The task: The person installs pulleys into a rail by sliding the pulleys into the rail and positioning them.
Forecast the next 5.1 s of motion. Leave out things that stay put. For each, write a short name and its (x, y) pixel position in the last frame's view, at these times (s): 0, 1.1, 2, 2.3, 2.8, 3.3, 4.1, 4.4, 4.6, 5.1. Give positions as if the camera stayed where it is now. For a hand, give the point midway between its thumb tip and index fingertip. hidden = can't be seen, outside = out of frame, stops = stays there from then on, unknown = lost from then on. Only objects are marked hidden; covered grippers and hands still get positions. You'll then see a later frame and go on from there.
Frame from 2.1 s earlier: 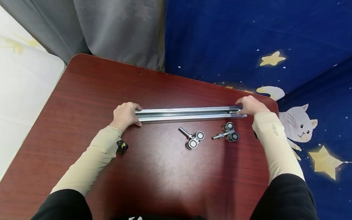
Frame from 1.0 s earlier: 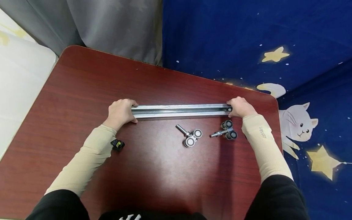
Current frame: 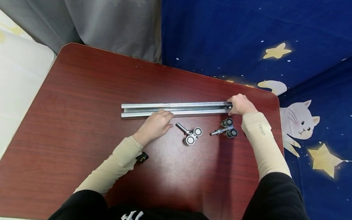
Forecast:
four-wheel metal pulley with bolt: (191, 134) (191, 134) (190, 135) (190, 135) (193, 137) (196, 138) (200, 142) stops
left hand: (171, 120) (175, 125) (175, 126) (175, 126) (182, 128) (193, 133) (203, 140) (202, 142) stops

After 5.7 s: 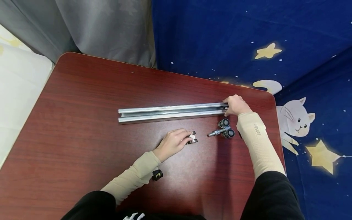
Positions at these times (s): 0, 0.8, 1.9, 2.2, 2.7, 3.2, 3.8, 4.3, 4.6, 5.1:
four-wheel metal pulley with bolt: (191, 137) (191, 138) (169, 137) (153, 136) (131, 134) (114, 132) (107, 124) (107, 117) (110, 115) (114, 115)
left hand: (189, 137) (188, 139) (163, 137) (146, 136) (120, 134) (102, 130) (94, 120) (94, 113) (98, 112) (102, 112)

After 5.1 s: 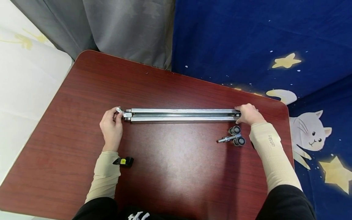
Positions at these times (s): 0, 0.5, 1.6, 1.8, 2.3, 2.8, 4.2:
four-wheel metal pulley with bolt: (127, 114) (133, 114) (147, 115) stops
left hand: (116, 110) (123, 110) (140, 111) (142, 111) (143, 112) (138, 112) (139, 117)

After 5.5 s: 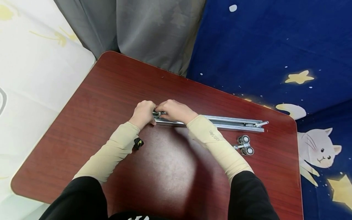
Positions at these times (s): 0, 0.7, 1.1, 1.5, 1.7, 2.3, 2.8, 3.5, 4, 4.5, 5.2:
four-wheel metal pulley with bolt: (158, 114) (158, 115) (159, 115) (161, 116) (164, 116) (175, 117) (185, 118) (196, 119) (204, 120) (208, 121) (210, 121)
right hand: (154, 114) (157, 114) (159, 115) (163, 115) (165, 116) (176, 116) (186, 117) (198, 118) (206, 120) (211, 120) (213, 120)

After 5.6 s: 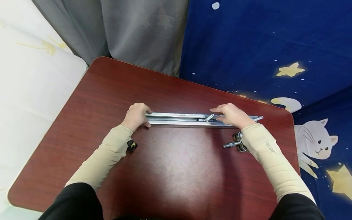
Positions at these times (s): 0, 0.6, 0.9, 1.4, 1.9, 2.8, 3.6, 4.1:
left hand: (147, 120) (147, 120) (147, 119) (147, 120) (168, 120) (224, 146) (225, 148) (213, 148)
right hand: (211, 116) (234, 121) stops

